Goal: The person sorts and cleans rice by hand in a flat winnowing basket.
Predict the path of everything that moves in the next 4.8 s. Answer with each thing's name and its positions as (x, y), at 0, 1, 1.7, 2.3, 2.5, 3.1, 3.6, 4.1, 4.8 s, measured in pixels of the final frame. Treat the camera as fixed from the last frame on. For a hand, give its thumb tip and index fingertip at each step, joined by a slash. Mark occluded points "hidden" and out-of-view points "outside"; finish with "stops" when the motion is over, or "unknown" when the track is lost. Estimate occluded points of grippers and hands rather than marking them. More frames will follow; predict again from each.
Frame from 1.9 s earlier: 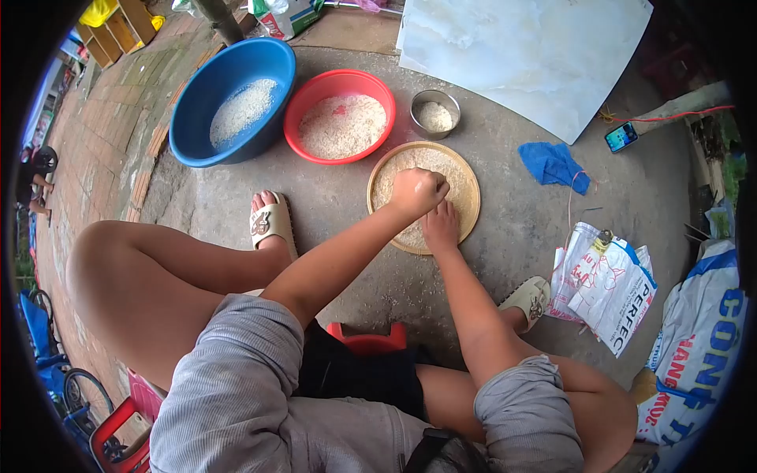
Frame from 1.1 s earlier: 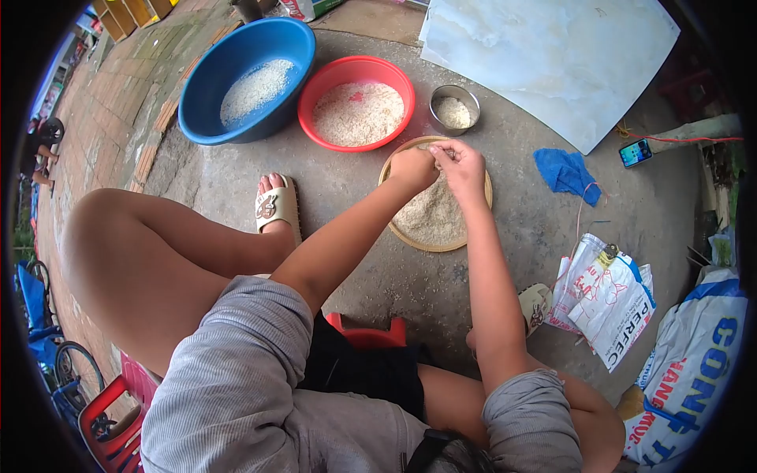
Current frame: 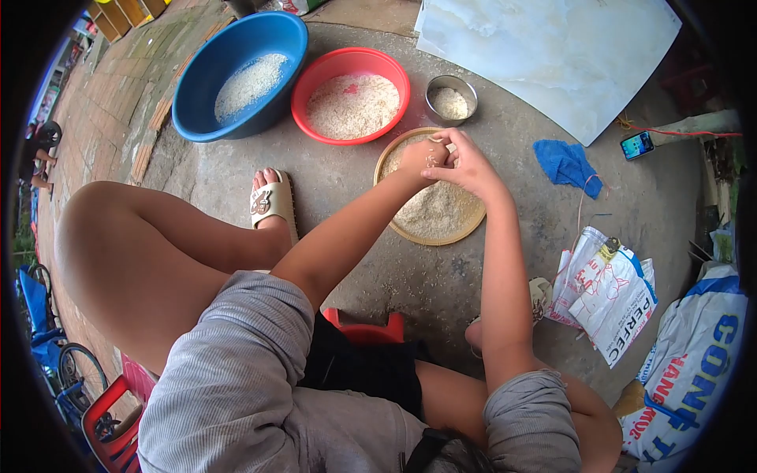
loose rice grains: (432, 196) (431, 187) stops
left hand: (443, 167)/(437, 167) (411, 179)/(402, 180) (418, 179)/(409, 181) (431, 186)/(424, 183) (438, 185)/(433, 182) (443, 194)/(435, 192) (449, 185)/(442, 188) (440, 188)/(431, 187) (428, 201)/(440, 176)
right hand: (427, 167)/(438, 143) (450, 197)/(461, 179) (418, 204)/(427, 198) (427, 164)/(430, 177) (430, 167)/(433, 175) (460, 170)/(466, 158) (456, 188)/(465, 173) (456, 186)/(466, 172) (407, 199)/(405, 176)

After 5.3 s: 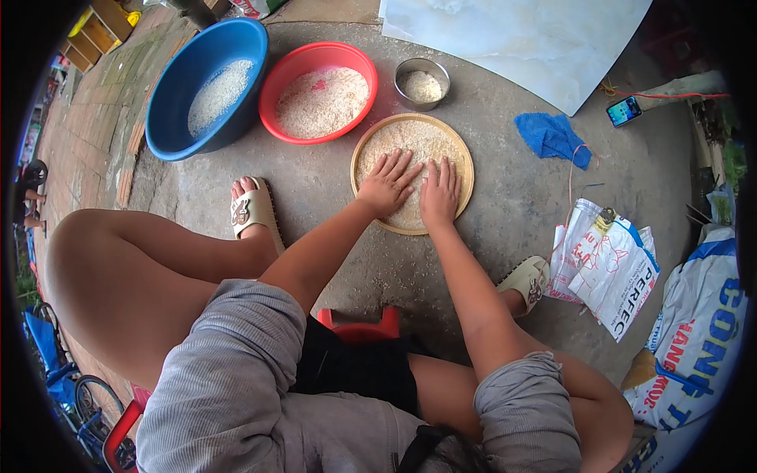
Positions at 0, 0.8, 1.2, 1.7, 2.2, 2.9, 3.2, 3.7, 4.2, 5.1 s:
right hand: (425, 180)/(433, 161) (446, 163)/(446, 177) (427, 172)/(428, 174) (453, 178)/(449, 166) (455, 176)/(450, 164) (500, 61)/(500, 65) (499, 18)/(521, 32) (430, 77)/(437, 81) (422, 120)/(424, 108) (402, 102)/(406, 99)

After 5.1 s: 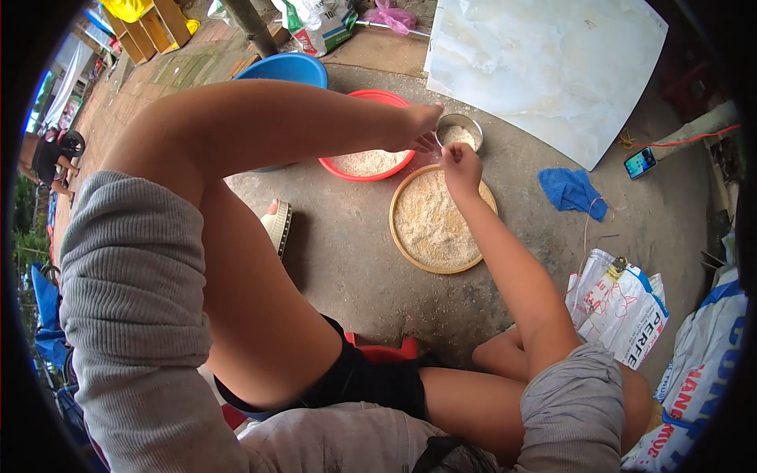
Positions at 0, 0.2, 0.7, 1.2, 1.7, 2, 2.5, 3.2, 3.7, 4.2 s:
left hand: (446, 103)/(437, 132) (426, 89)/(438, 111) (410, 96)/(409, 113) (415, 98)/(418, 116) (424, 94)/(428, 115) (432, 92)/(438, 113) (441, 84)/(450, 110) (453, 70)/(467, 89) (456, 101)/(462, 110) (452, 110)/(452, 116)
right hand: (442, 153)/(445, 151) (422, 118)/(424, 112) (413, 176)/(414, 177) (400, 213)/(401, 204) (400, 213)/(399, 208) (414, 208)/(411, 204) (452, 140)/(452, 141) (465, 97)/(465, 95) (446, 112)/(444, 109) (441, 116)/(454, 116)

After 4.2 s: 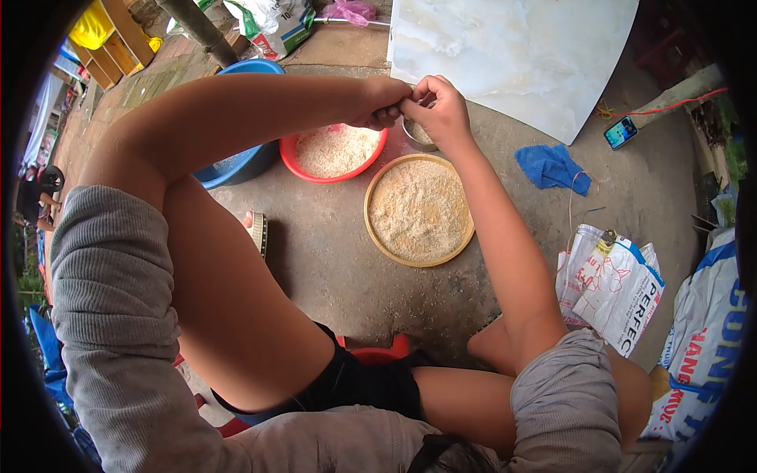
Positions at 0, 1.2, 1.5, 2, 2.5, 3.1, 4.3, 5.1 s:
left hand: (412, 99)/(412, 106) (462, 83)/(431, 119) (464, 111)/(430, 122) (452, 133)/(457, 122) (440, 123)/(446, 107) (399, 128)/(395, 125) (401, 150)/(429, 133) (451, 216)/(458, 193)
right hand: (401, 107)/(415, 105) (411, 99)/(389, 99) (425, 95)/(398, 88) (453, 94)/(430, 81) (439, 102)/(432, 92) (451, 125)/(443, 126) (454, 208)/(460, 185) (465, 223)/(479, 199)

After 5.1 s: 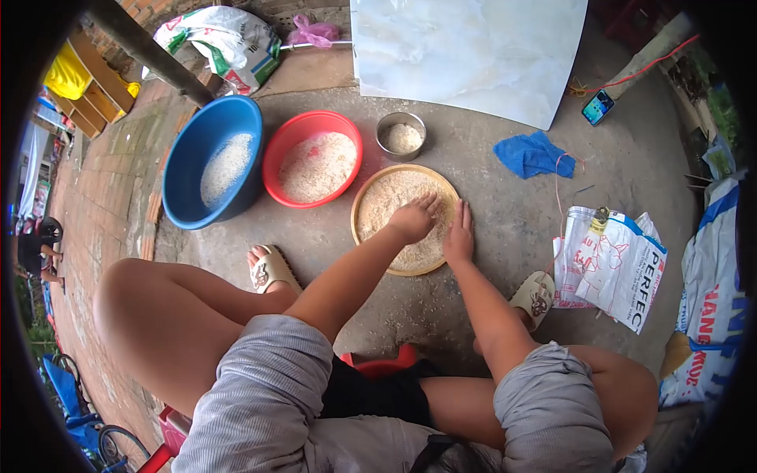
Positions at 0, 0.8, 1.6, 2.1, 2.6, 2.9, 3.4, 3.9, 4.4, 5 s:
left hand: (436, 221)/(440, 198) (433, 236)/(445, 221) (392, 185)/(392, 182) (400, 160)/(400, 157) (397, 136)/(394, 136) (383, 150)/(377, 141) (413, 233)/(417, 210) (418, 241)/(420, 216) (414, 247)/(422, 221) (386, 220)/(390, 221)

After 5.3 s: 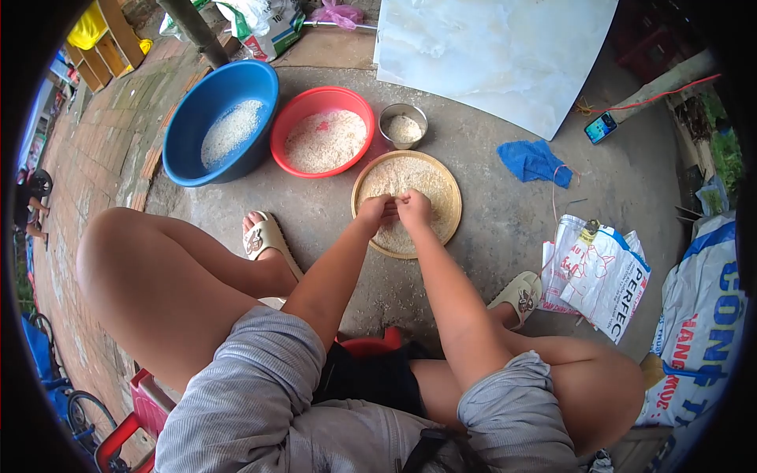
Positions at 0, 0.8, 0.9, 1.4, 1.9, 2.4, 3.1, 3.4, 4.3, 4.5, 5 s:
left hand: (389, 194)/(397, 200) (387, 188)/(399, 195) (383, 187)/(395, 192) (377, 191)/(393, 197) (393, 185)/(403, 189) (376, 186)/(390, 189) (375, 187)/(388, 189) (392, 181)/(400, 184) (373, 176)/(384, 178) stops
right hand: (400, 203)/(401, 202) (406, 200)/(407, 197) (399, 193)/(400, 190) (421, 214)/(428, 211) (392, 188)/(390, 184) (421, 212)/(422, 209) (414, 224)/(418, 219) (388, 194)/(389, 189) (412, 208)/(417, 202) (407, 211)/(408, 207) (422, 211)/(428, 206)

